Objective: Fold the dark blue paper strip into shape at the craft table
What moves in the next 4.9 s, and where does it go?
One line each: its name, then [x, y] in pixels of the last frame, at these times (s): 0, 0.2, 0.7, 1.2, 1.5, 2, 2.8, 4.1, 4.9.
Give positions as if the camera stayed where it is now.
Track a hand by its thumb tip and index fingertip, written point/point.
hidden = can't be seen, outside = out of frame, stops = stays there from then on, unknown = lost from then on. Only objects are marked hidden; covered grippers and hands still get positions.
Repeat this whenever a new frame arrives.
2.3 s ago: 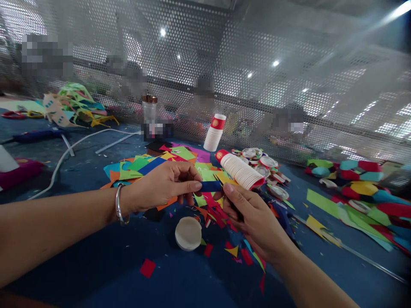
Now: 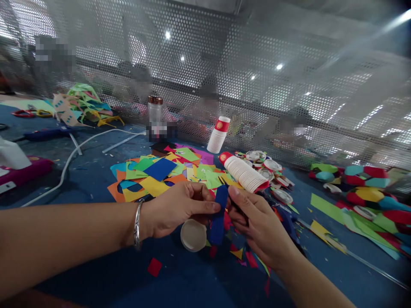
dark blue paper strip: [218, 215] [221, 217] [213, 217] [208, 219] [207, 220] [205, 221] [213, 200] [201, 179] [202, 182]
small metal snips: [224, 184] [223, 184] [223, 188] [222, 191] [222, 191] [221, 192] [224, 188] [223, 193] [221, 196]
left hand: [228, 210]/[210, 205] [230, 210]/[211, 207] [224, 210]/[208, 203] [218, 212]/[206, 205] [217, 211]/[205, 205] [218, 213]/[205, 204] [214, 202]/[214, 202] [216, 193]/[215, 194] [216, 198]/[217, 204]
right hand: [228, 187]/[233, 210] [227, 190]/[235, 212] [227, 191]/[233, 214] [224, 192]/[232, 215] [224, 193]/[232, 217] [223, 193]/[229, 218] [224, 191]/[227, 207] [222, 194]/[231, 215] [220, 197]/[230, 219]

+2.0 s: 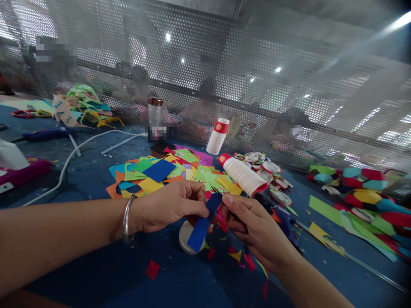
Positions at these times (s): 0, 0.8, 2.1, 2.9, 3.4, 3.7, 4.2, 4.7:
dark blue paper strip: [204, 222] [211, 201] [199, 181] [201, 184] [208, 178] stops
left hand: [216, 214]/[203, 206] [212, 203]/[212, 203] [214, 195]/[214, 196] [214, 199]/[215, 205] [214, 195]/[203, 194] [216, 196]/[204, 193] [219, 195]/[205, 194] [223, 192]/[206, 193]
right hand: [222, 194]/[227, 219] [223, 192]/[226, 209] [220, 195]/[229, 217] [219, 198]/[228, 220] [219, 199]/[231, 221] [219, 199]/[232, 221] [219, 197]/[232, 221] [221, 195]/[229, 219]

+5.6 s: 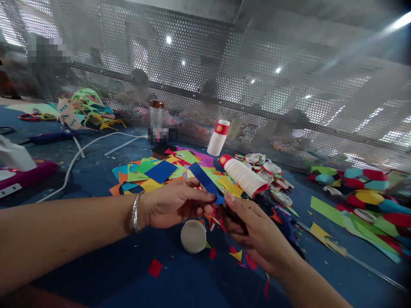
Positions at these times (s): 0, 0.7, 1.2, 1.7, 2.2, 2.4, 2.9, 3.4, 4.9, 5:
dark blue paper strip: [207, 182] [205, 189] [211, 188] [212, 189] [211, 189] [211, 190] [210, 191] [210, 193] [216, 206] [218, 211]
left hand: [217, 196]/[204, 192] [225, 210]/[211, 206] [222, 201]/[212, 201] [217, 188]/[208, 194] [215, 190]/[210, 196] [215, 190]/[209, 196] [216, 191]/[209, 195] [217, 195]/[210, 199] [220, 198]/[214, 202] [223, 200]/[216, 206]
right hand: [221, 195]/[227, 216] [220, 195]/[225, 215] [221, 197]/[226, 211] [221, 197]/[228, 214] [221, 195]/[229, 214] [220, 194]/[227, 214] [218, 193]/[223, 215] [218, 194]/[224, 217] [217, 197]/[219, 219] [217, 198]/[218, 220]

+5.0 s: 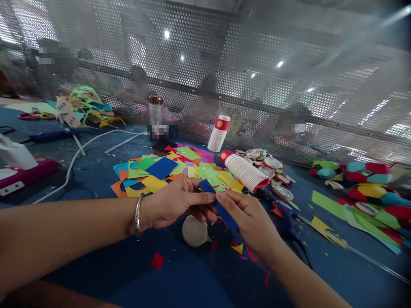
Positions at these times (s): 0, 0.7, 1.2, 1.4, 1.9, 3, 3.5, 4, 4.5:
dark blue paper strip: [218, 205] [210, 194] [213, 203] [216, 210] [210, 206] [218, 203] [224, 214] [217, 202] [212, 185]
left hand: [224, 194]/[217, 200] [218, 190]/[208, 190] [221, 201]/[210, 206] [224, 207]/[214, 209] [221, 200]/[208, 200] [220, 203]/[217, 200] [223, 210]/[217, 207] [221, 205]/[209, 182] [212, 182]/[205, 179]
right hand: [217, 192]/[219, 214] [225, 184]/[231, 204] [225, 184]/[230, 206] [224, 184]/[232, 207] [226, 183]/[232, 205] [224, 184]/[229, 206] [225, 185]/[232, 208] [227, 182]/[233, 205] [219, 201]/[232, 213]

